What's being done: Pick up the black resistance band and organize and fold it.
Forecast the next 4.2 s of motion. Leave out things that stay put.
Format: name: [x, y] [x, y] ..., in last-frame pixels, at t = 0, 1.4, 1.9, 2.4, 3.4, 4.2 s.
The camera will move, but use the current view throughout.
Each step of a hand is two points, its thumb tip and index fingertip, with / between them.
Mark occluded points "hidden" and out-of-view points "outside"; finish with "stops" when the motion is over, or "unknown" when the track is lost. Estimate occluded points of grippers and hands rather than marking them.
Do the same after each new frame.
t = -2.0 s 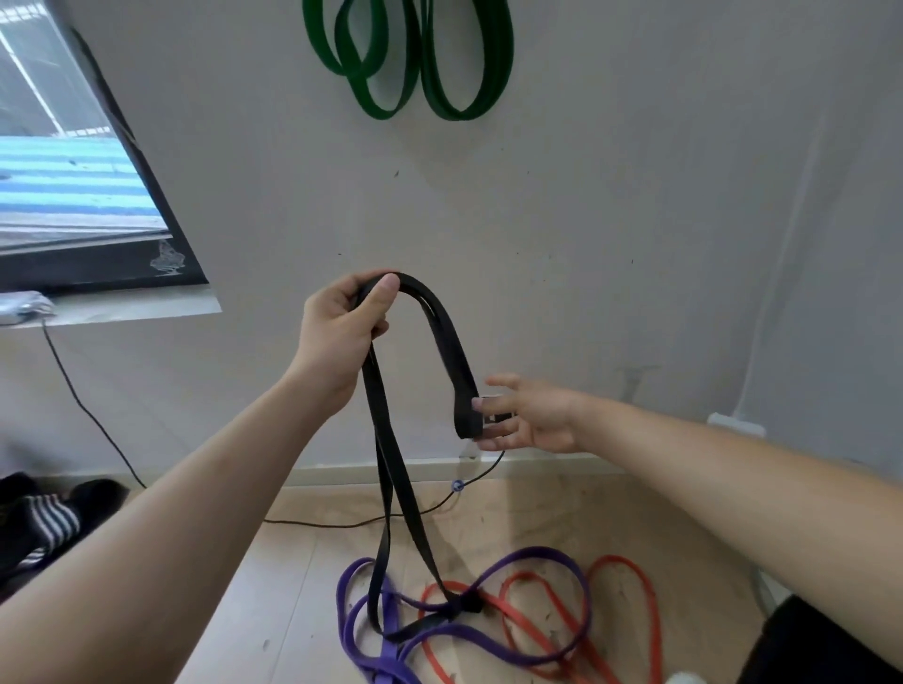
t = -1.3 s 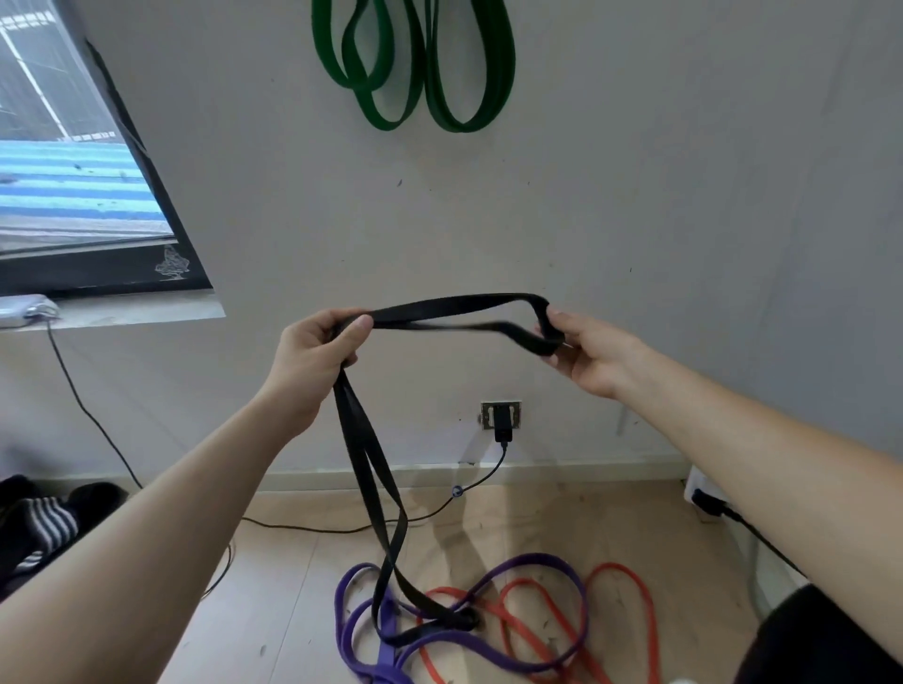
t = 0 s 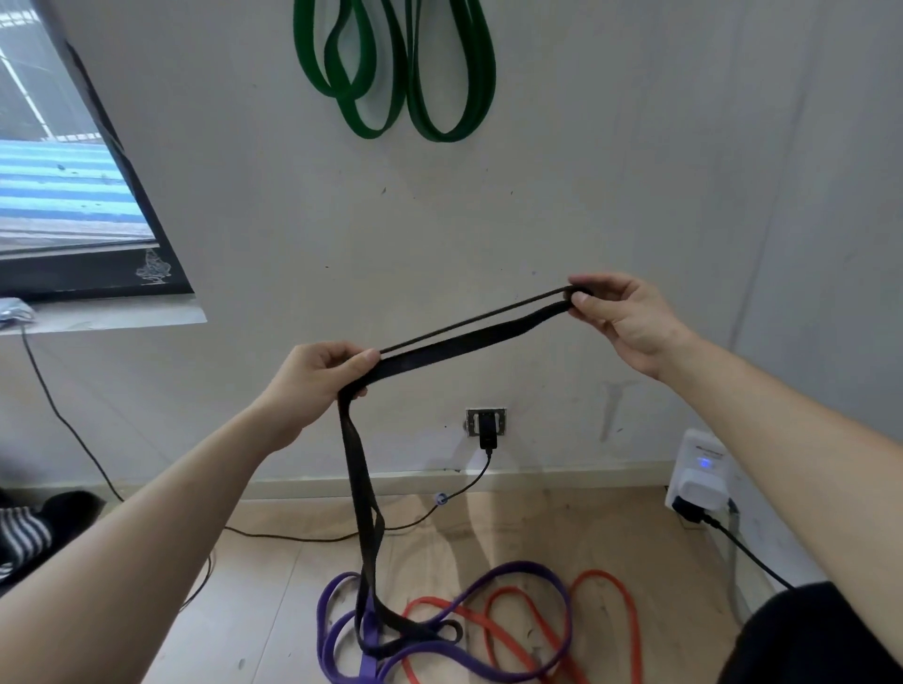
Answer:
black resistance band: [350, 430] [373, 436] [373, 452] [383, 444] [399, 426] [438, 371]
left hand: [375, 351]/[378, 370] [418, 373]/[421, 342] [435, 390]/[440, 371] [433, 386]/[432, 390] [434, 351]/[442, 355] [443, 393]/[446, 392]
right hand: [574, 303]/[571, 285] [458, 359]/[442, 387] [476, 399]/[459, 372] [478, 356]/[460, 385] [474, 379]/[446, 377] [522, 285]/[507, 287]

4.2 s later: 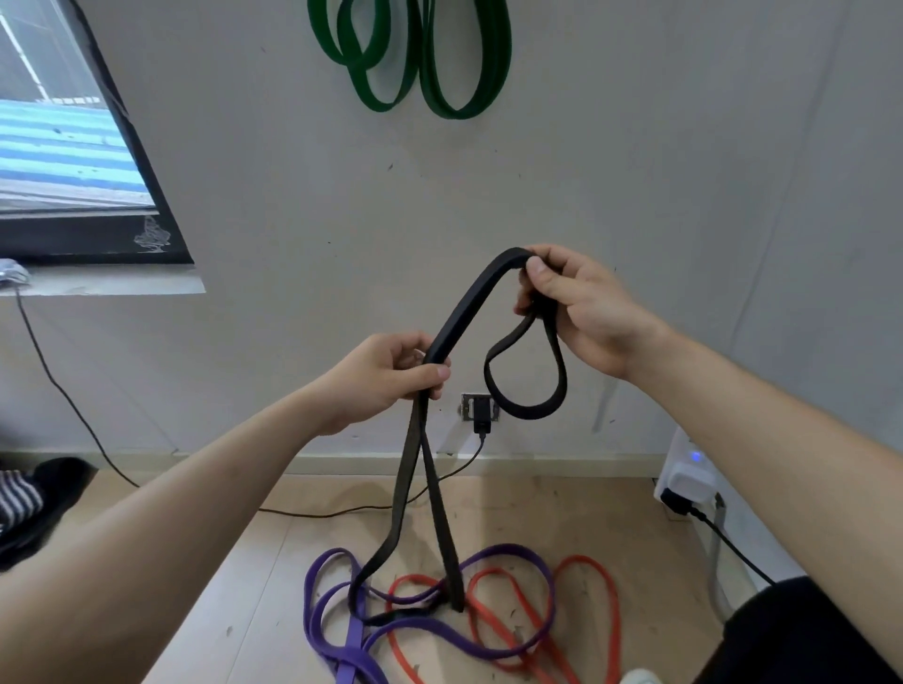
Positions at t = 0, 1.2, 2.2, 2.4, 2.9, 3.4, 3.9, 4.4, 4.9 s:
black resistance band: [439, 350] [436, 355] [427, 405] [436, 355] [465, 326] [431, 431] [481, 292] [472, 338] [517, 258]
left hand: [442, 372]/[445, 371] [447, 386]/[446, 385] [456, 357]/[456, 358] [447, 383]/[447, 386] [447, 353]/[457, 346] [452, 396]/[450, 387] [422, 348]/[428, 346] [473, 350]/[476, 353] [449, 367]/[457, 354]
right hand: [526, 267]/[512, 268] [506, 249]/[501, 255] [461, 327]/[461, 318] [479, 290]/[479, 283] [491, 352]/[486, 316] [473, 349]/[470, 341] [527, 320]/[527, 315] [478, 365]/[476, 354] [530, 265]/[533, 267]

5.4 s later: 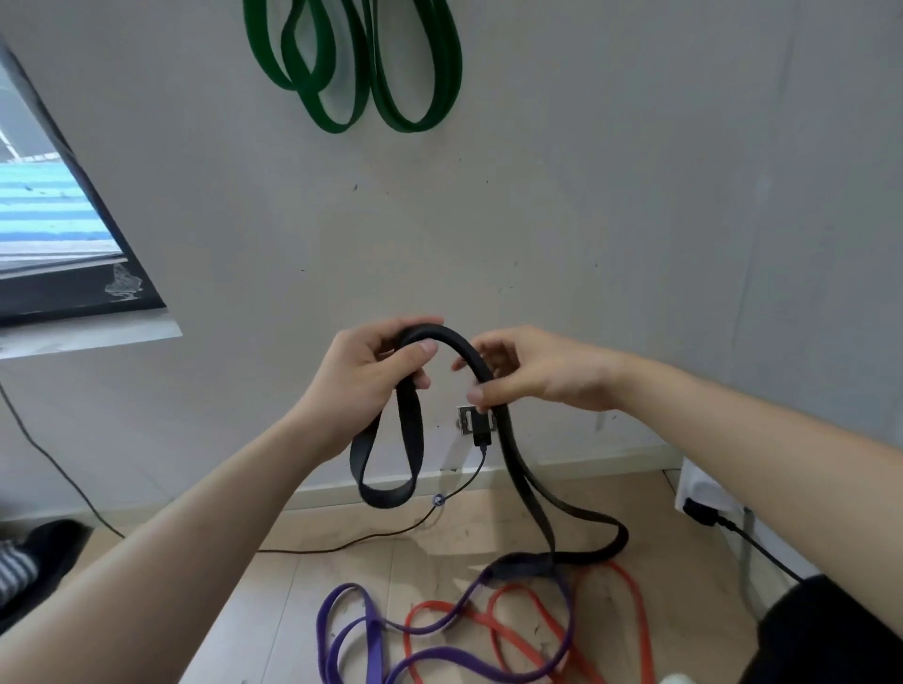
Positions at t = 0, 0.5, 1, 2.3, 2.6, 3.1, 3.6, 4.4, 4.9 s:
black resistance band: [501, 416] [520, 359] [569, 342] [507, 424] [478, 385] [452, 329] [408, 452] [476, 403] [469, 435]
left hand: [428, 344]/[441, 323] [439, 411]/[436, 374] [430, 404]/[421, 393] [454, 377]/[454, 381] [372, 297]/[384, 308] [390, 399]/[378, 393] [449, 368]/[443, 367] [442, 352]/[433, 340] [425, 343]/[419, 335]
right hand: [469, 398]/[455, 373] [470, 294]/[474, 299] [521, 263]/[524, 272] [476, 401]/[463, 379] [499, 435]/[492, 423] [500, 340]/[491, 323] [453, 393]/[452, 371] [437, 352]/[444, 319] [461, 367]/[452, 348]

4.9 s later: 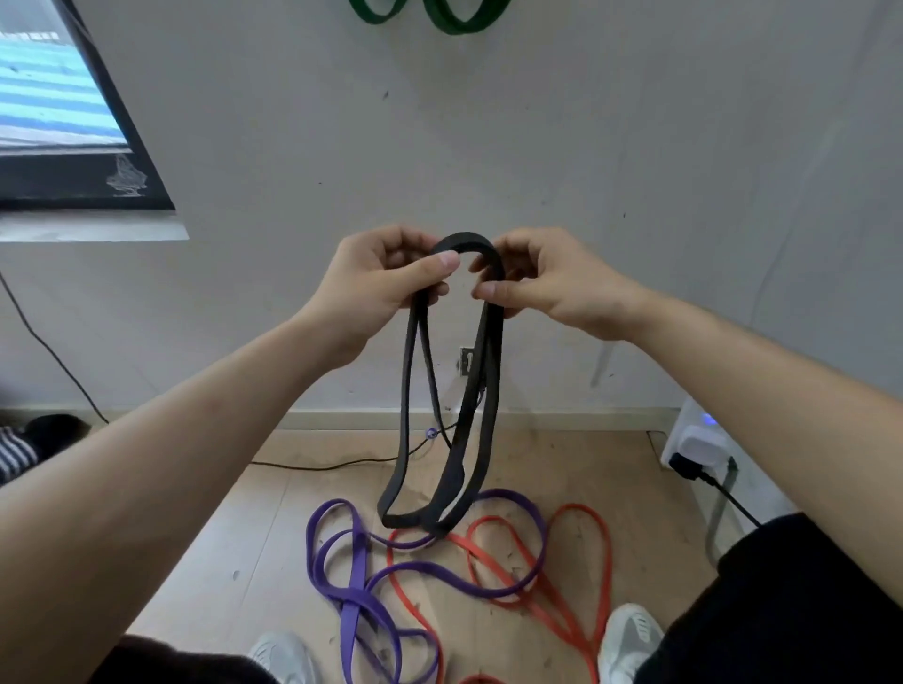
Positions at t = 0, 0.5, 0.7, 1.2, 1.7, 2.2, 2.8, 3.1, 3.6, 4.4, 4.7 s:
black resistance band: [484, 360] [440, 357] [455, 360] [461, 332] [430, 269] [438, 224] [470, 262] [469, 266] [477, 227] [471, 232] [493, 93]
left hand: [452, 261]/[445, 254] [450, 265]/[442, 260] [459, 277]/[457, 268] [494, 364]/[489, 349] [448, 302]/[443, 290] [457, 249]/[458, 231] [468, 289]/[457, 277] [481, 291]/[479, 275] [477, 253]/[476, 252] [485, 268]/[477, 239] [498, 140]/[479, 113]
right hand: [483, 292]/[475, 274] [469, 274]/[443, 216] [466, 279]/[450, 239] [505, 213]/[500, 179] [583, 217]/[591, 195] [525, 306]/[519, 272] [484, 284]/[483, 282] [488, 268]/[485, 275] [531, 229]/[526, 238] [488, 247]/[476, 228] [523, 114]/[527, 88]

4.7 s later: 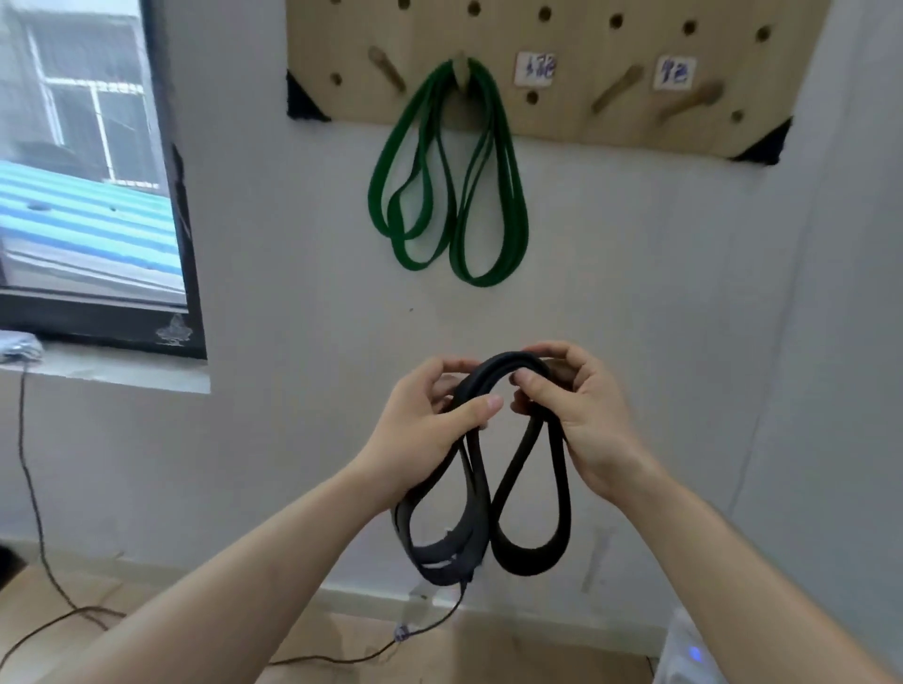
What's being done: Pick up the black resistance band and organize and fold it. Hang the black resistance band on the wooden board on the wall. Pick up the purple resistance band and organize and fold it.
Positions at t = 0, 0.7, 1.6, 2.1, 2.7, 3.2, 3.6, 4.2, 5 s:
black resistance band: [494, 367] outside [655, 120] [580, 338] stops
left hand: [495, 398]/[482, 370] [621, 52]/[613, 32] [586, 115]/[610, 64] [559, 218]/[574, 161] [414, 679]/[420, 666] outside outside [377, 681]/outside [479, 601]/[475, 591]
right hand: [518, 376]/[522, 356] [668, 47]/[675, 16] [611, 162]/[623, 92] [583, 244]/[595, 204] [472, 654]/[475, 652] outside outside [519, 596]/[513, 596] [565, 339]/[567, 327]

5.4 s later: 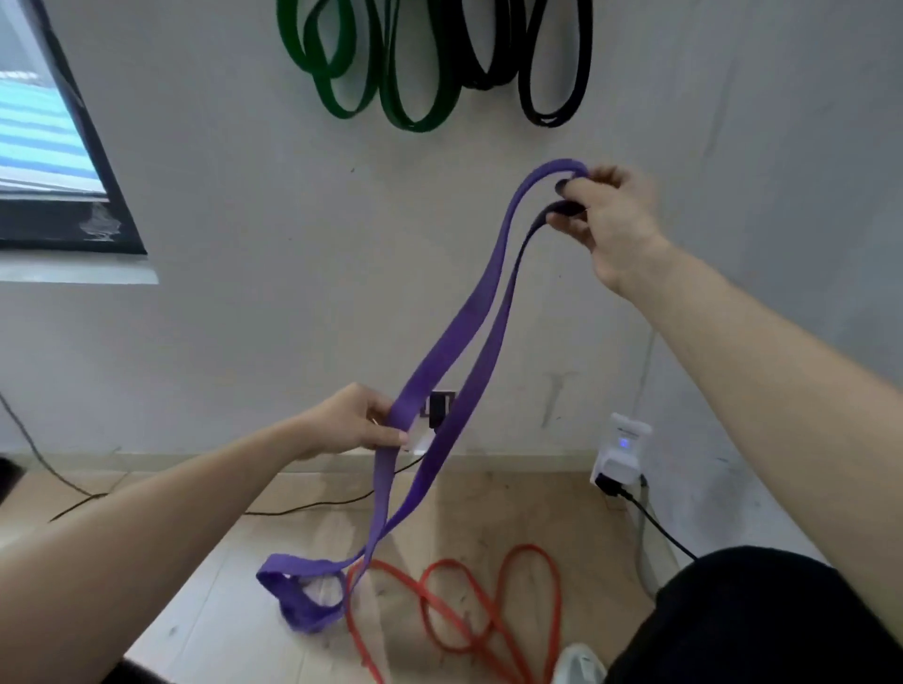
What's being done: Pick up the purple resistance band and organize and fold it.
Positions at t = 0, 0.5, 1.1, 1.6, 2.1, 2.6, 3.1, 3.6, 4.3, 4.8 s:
purple resistance band: [409, 402] [398, 444] [361, 482] [430, 443] [433, 411] [448, 429] [444, 409] [465, 374] [419, 403] [408, 305]
left hand: [408, 440]/[407, 438] [358, 367]/[381, 355] [383, 377]/[380, 352] [319, 357]/[314, 333] [392, 379]/[379, 309] [431, 376]/[425, 365] [348, 301]/[354, 301] [401, 382]/[397, 358] [405, 343]/[392, 337] [361, 350]/[345, 337]
right hand: [558, 191]/[579, 182] [519, 493]/[527, 487] [373, 460]/[374, 439] [417, 432]/[417, 414] [443, 343]/[440, 313] [431, 397]/[424, 372] [430, 397]/[434, 388] [452, 299]/[460, 275] [412, 436]/[422, 422] [454, 344]/[454, 326]

